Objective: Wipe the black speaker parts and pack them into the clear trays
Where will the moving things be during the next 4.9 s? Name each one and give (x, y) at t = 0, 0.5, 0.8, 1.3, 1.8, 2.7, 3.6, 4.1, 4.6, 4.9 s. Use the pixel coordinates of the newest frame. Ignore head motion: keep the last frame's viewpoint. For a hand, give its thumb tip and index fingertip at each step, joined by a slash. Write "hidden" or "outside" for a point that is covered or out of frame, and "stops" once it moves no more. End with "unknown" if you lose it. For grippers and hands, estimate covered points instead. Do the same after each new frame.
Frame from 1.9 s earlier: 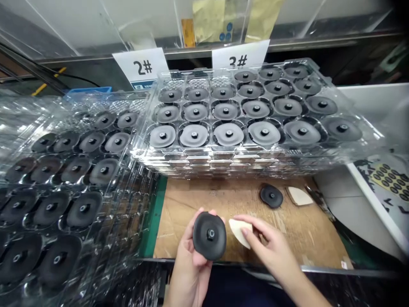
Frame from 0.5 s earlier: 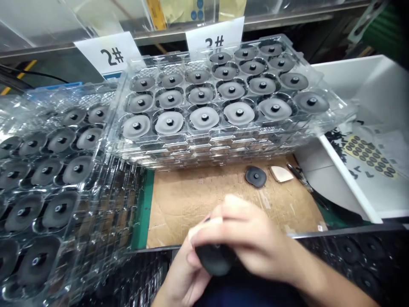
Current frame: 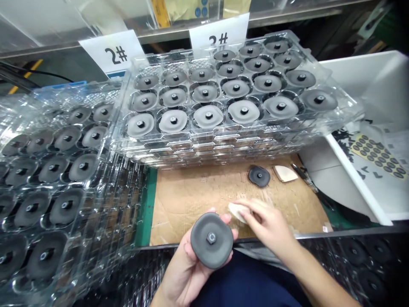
black speaker part: (212, 240) (206, 248) (203, 241) (216, 249) (219, 272) (207, 240) (207, 246) (220, 252) (206, 243) (199, 239)
cream wedge sponge: (238, 211) (240, 223) (241, 231) (222, 226) (198, 244) (199, 230) (229, 224) (220, 223) (222, 218) (223, 216)
left hand: (193, 243)/(212, 214) (202, 246)/(208, 215) (194, 250)/(198, 215) (211, 248)/(213, 217) (212, 246)/(213, 216) (207, 235)/(205, 208) (191, 248)/(203, 216) (207, 251)/(215, 238) unknown
right hand: (240, 215)/(230, 209) (219, 232)/(200, 224) (242, 223)/(233, 219) (229, 235)/(208, 235) (227, 248)/(202, 258) (210, 242)/(193, 236) (235, 219)/(227, 212) (223, 235)/(207, 234) (216, 234)/(194, 239) (227, 214)/(219, 211)

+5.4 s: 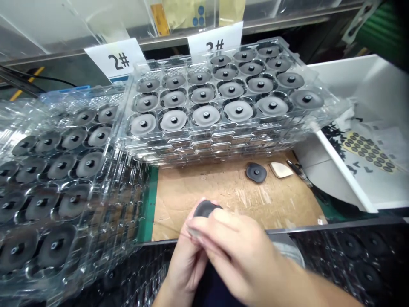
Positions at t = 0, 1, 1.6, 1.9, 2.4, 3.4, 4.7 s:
black speaker part: (206, 211) (211, 255) (193, 228) (200, 221) (208, 236) (235, 222) (194, 239)
cream wedge sponge: (195, 233) hidden (209, 202) stops
left hand: (201, 226)/(204, 204) (204, 239)/(210, 210) (170, 225)/(192, 203) (209, 234)/(158, 204) (220, 253)/(180, 197) (251, 247)/(215, 180) (203, 241)/(187, 253)
right hand: (212, 238)/(194, 233) (213, 230)/(191, 233) (217, 199)/(209, 195) (228, 214)/(219, 200) (221, 243)/(211, 229) (249, 231)/(242, 223) (207, 184)/(202, 189)

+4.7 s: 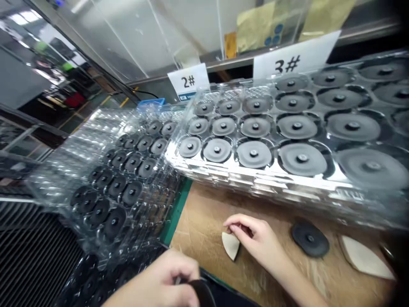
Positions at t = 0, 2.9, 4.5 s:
black speaker part: (201, 294) hidden (141, 128)
cream wedge sponge: (231, 245) (231, 245) (224, 235)
left hand: outside/(190, 303) (215, 294)/outside (169, 242)/(181, 227)

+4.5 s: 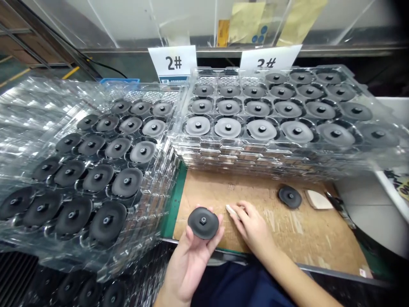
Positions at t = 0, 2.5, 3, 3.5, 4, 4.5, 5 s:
cream wedge sponge: (231, 211) (299, 292) (289, 279) (282, 219) (284, 223) hidden hidden
black speaker part: (203, 223) (287, 262) hidden hidden (259, 235) (251, 221) (262, 245)
left hand: (190, 224)/(199, 207) (315, 285)/(299, 252) unknown
right hand: (234, 216)/(229, 207) (304, 256)/(282, 244) (297, 287)/(274, 296) (297, 230)/(274, 226) (283, 225)/(273, 210) (278, 247)/(255, 230) (278, 231)/(255, 230)

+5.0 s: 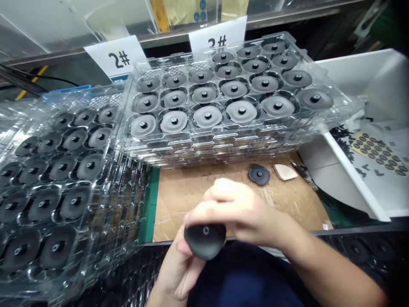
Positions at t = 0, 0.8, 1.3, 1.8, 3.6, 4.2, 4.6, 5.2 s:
cream wedge sponge: hidden hidden (172, 269) (206, 207) (216, 226) (252, 223) (201, 258) (249, 235)
black speaker part: (205, 235) (212, 245) (200, 240) (189, 235) (215, 277) (212, 272) (205, 268) (196, 262)
left hand: (191, 236)/(201, 217) (200, 243)/(211, 212) unknown
right hand: (208, 221)/(189, 225) (217, 237)/(196, 242) (200, 279)/(177, 273) (215, 210)/(196, 205) (228, 232)/(209, 227) (253, 230)/(238, 216) (218, 266)/(196, 275) (250, 231)/(241, 221)

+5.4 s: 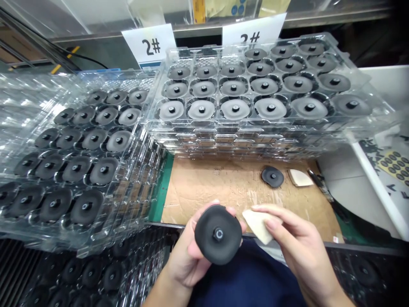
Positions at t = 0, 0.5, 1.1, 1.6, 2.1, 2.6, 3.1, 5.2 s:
cream wedge sponge: (258, 225) (218, 245) (224, 222) (227, 212) (220, 199) (216, 203) (216, 203) hidden
black speaker part: (219, 235) (210, 223) (218, 226) (212, 242) (211, 230) (201, 239) outside hidden
left hand: (211, 250)/(217, 205) (207, 227)/(208, 200) (203, 228)/(214, 202) (190, 237)/(216, 218) (193, 237)/(208, 207) (179, 234)/(202, 209) outside/(211, 276) unknown
right hand: (263, 221)/(255, 211) (218, 240)/(201, 236) (247, 225)/(226, 223) (232, 209)/(224, 204) (225, 201)/(211, 201) (238, 210)/(229, 206) outside/(278, 301) outside

